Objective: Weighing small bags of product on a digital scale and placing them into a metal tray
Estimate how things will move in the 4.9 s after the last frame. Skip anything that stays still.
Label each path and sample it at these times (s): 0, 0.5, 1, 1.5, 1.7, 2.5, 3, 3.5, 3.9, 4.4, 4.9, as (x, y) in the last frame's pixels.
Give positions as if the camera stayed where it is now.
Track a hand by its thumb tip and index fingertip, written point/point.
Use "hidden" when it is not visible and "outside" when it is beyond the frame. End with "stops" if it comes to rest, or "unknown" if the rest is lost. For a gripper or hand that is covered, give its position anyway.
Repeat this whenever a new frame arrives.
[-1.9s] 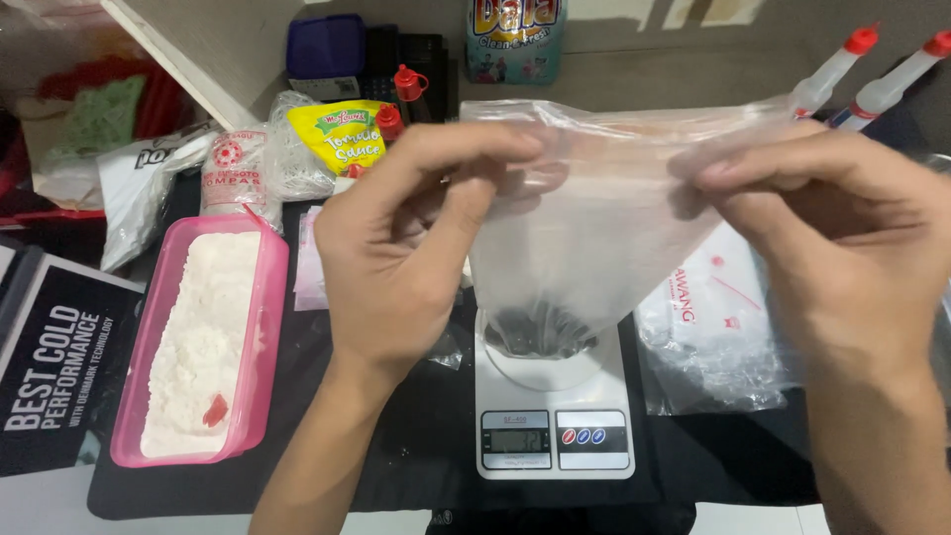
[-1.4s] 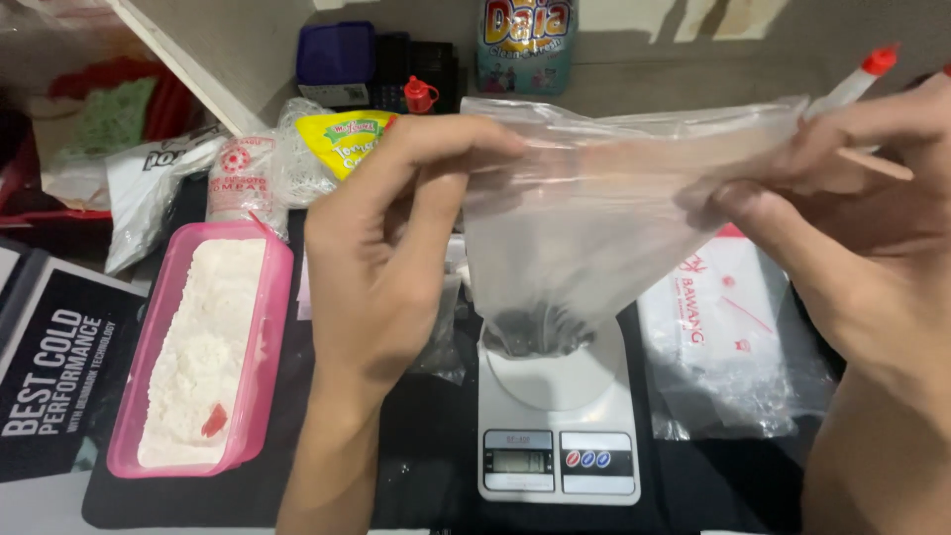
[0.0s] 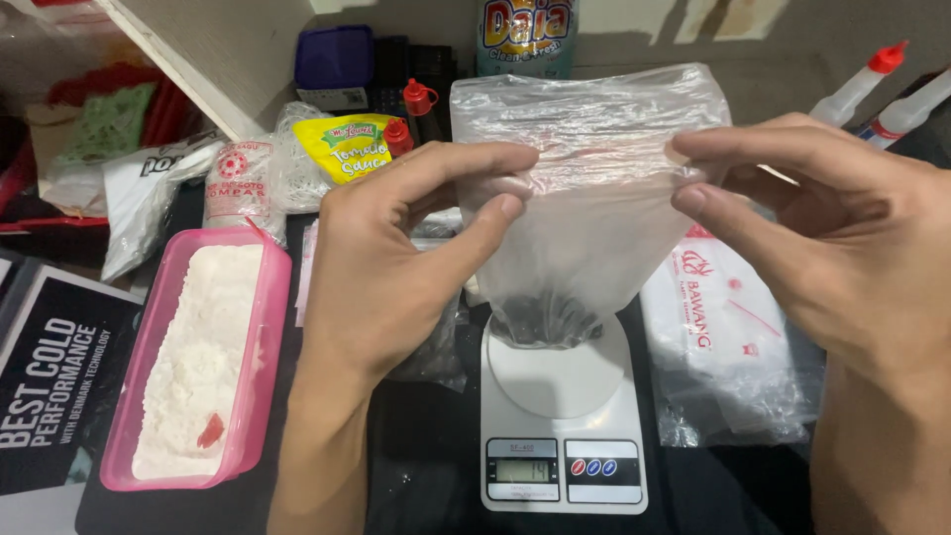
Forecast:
clear plastic bag of dark pieces: (572, 230) (571, 243) (568, 250) (571, 244) (569, 243) (568, 240) stops
left hand: (515, 203)/(525, 163) (509, 195)/(511, 156) (494, 175)/(481, 193) (494, 173)/(487, 148) (494, 176)/(482, 149) (472, 191)/(515, 192) (498, 204)/(498, 186) (474, 200)/(507, 187) (473, 195)/(507, 182) (497, 213)/(500, 206) (471, 192)/(495, 194)
right hand: (676, 202)/(687, 135) (687, 187)/(699, 158) (694, 173)/(703, 133) (720, 173)/(665, 191) (717, 182)/(672, 190) (699, 167)/(686, 156) (684, 183)/(679, 175) (692, 180)/(677, 168) (661, 220)/(679, 127) (679, 190)/(655, 182) (697, 204)/(672, 209)

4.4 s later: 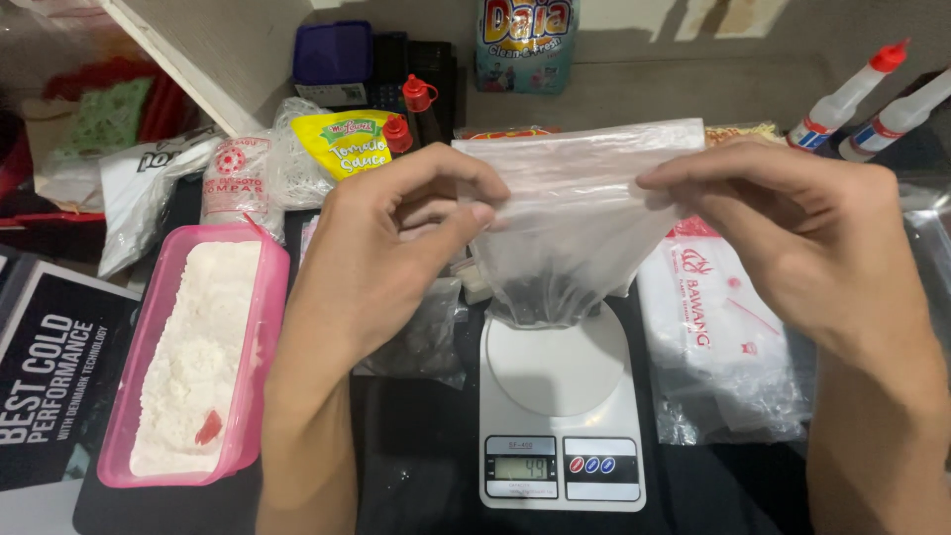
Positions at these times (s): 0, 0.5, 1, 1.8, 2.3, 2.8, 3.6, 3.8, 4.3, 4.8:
clear plastic bag of dark pieces: (565, 238) (562, 237) (562, 239) (557, 246) (555, 259) (559, 253) (562, 248) (560, 248) (558, 243) (560, 239)
left hand: (497, 212)/(501, 204) (472, 190)/(496, 192) (463, 196)/(499, 202) (499, 213)/(504, 173) (500, 208)/(500, 215) (494, 198)/(494, 207) (477, 183)/(491, 171) (462, 203)/(505, 208) (491, 202)/(513, 192) (493, 200)/(509, 188)
right hand: (681, 190)/(656, 182) (698, 203)/(673, 209) (685, 192)/(658, 184) (645, 218)/(635, 171) (645, 208)/(643, 203) (653, 194)/(638, 183) (663, 192)/(670, 192) (685, 201)/(643, 227) (664, 191)/(634, 202) (648, 198)/(640, 193)

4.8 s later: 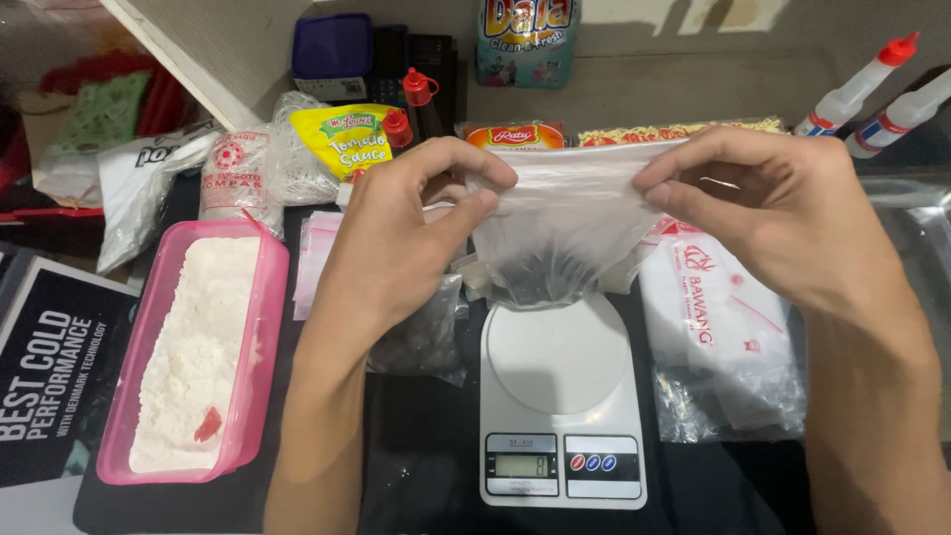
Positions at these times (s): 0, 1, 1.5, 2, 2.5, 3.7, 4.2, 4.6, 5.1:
clear plastic bag of dark pieces: (562, 233) (563, 241) (562, 248) (561, 259) (559, 256) (565, 221) (578, 213) (563, 247) (565, 251)
left hand: (493, 193)/(510, 181) (495, 217)/(515, 194) (510, 237)/(512, 199) (501, 236)/(514, 221) (504, 226)/(492, 236) (473, 176)/(509, 187) (517, 191)/(521, 174) (518, 233)/(515, 207) (515, 247)/(514, 222)
right hand: (653, 191)/(644, 186) (661, 189)/(632, 187) (634, 234)/(622, 195) (628, 229)/(612, 218) (637, 224)/(636, 227) (679, 168)/(637, 169) (681, 153)/(655, 154) (639, 231)/(614, 200) (628, 235)/(607, 209)

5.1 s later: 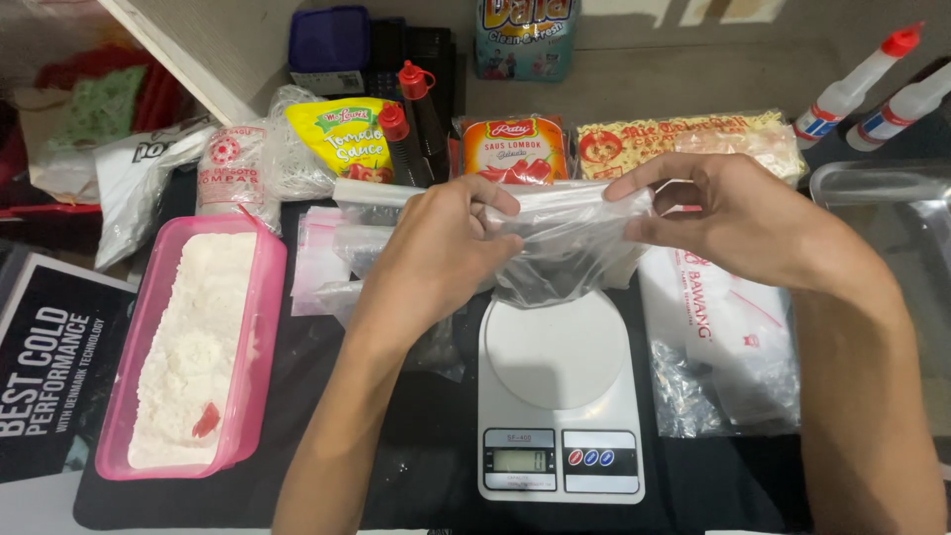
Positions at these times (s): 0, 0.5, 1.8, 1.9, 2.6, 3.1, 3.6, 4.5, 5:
left hand: (512, 242)/(511, 218) (506, 194)/(517, 187) (506, 190)/(502, 220) (501, 196)/(506, 209) (478, 199)/(514, 204) (499, 223)/(500, 207) (493, 209)/(508, 218) (502, 227)/(514, 236) (521, 226)/(517, 238)
right hand: (626, 230)/(605, 204) (635, 178)/(621, 169) (645, 180)/(635, 191) (647, 183)/(636, 194) (660, 181)/(620, 195) (643, 201)/(633, 205) (664, 192)/(620, 200) (634, 207)/(636, 224) (638, 221)/(623, 180)

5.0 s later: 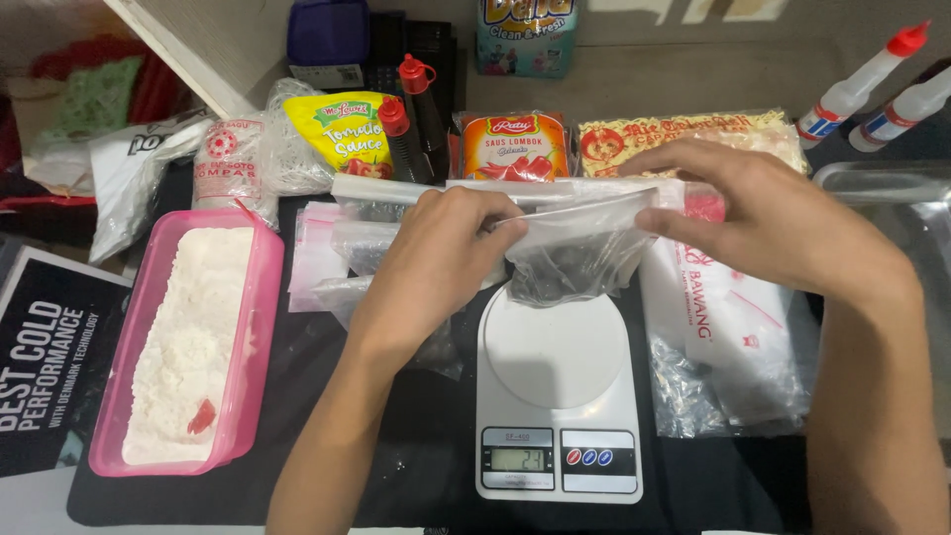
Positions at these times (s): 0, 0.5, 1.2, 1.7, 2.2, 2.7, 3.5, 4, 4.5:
clear plastic bag of dark pieces: (571, 253) (573, 250) (577, 253) (577, 265) (575, 283) (573, 290) (573, 289) (568, 283) (563, 258)
left hand: (522, 223)/(518, 236) (515, 216)/(505, 238) (519, 211)/(511, 189) (498, 224)/(527, 232) (507, 257)/(534, 264) (505, 291)/(526, 274) (520, 277)/(519, 286) (528, 262)/(514, 262) (506, 220)/(505, 231)
right hand: (641, 219)/(626, 177) (639, 206)/(649, 220) (649, 222)/(654, 249) (652, 223)/(642, 220) (648, 239)/(642, 268) (645, 252)/(626, 281) (631, 283)/(625, 282) (626, 263)/(641, 275) (631, 228)/(641, 253)

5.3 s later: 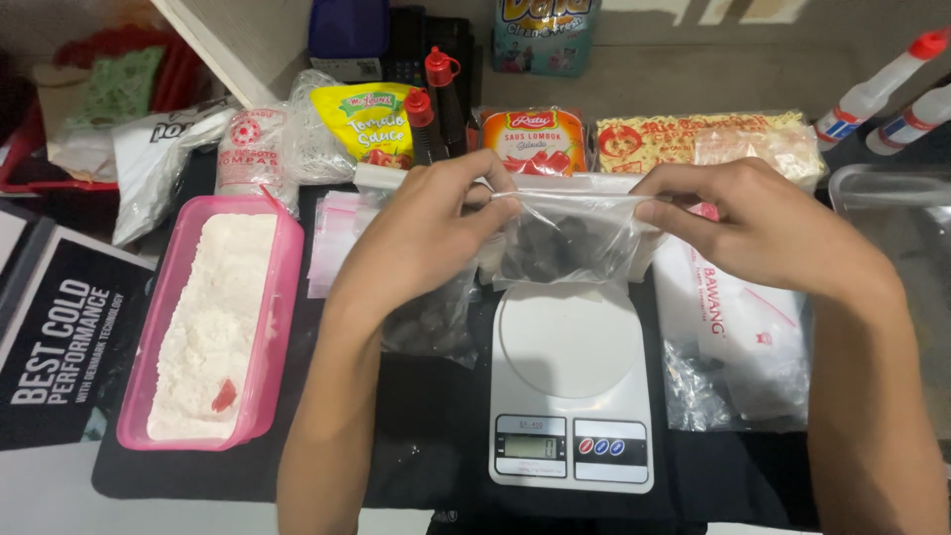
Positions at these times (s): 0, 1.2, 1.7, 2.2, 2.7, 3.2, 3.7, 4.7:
clear plastic bag of dark pieces: (569, 241) (391, 370) (395, 370) (394, 370) (397, 375) (396, 376) (395, 376) (408, 377)
left hand: (517, 206)/(504, 215) (324, 336)/(343, 336) (331, 339)/(338, 328) (325, 343)/(302, 316) (359, 344)/(343, 317) (361, 345)/(345, 318) (356, 337)/(345, 311) (358, 353)/(314, 321)
right hand: (640, 212)/(641, 230) (442, 344)/(443, 336) (456, 348)/(454, 332) (454, 349)/(456, 334) (455, 365)/(433, 331) (395, 358)/(389, 337) (428, 341)/(395, 315) (632, 342)/(623, 322)

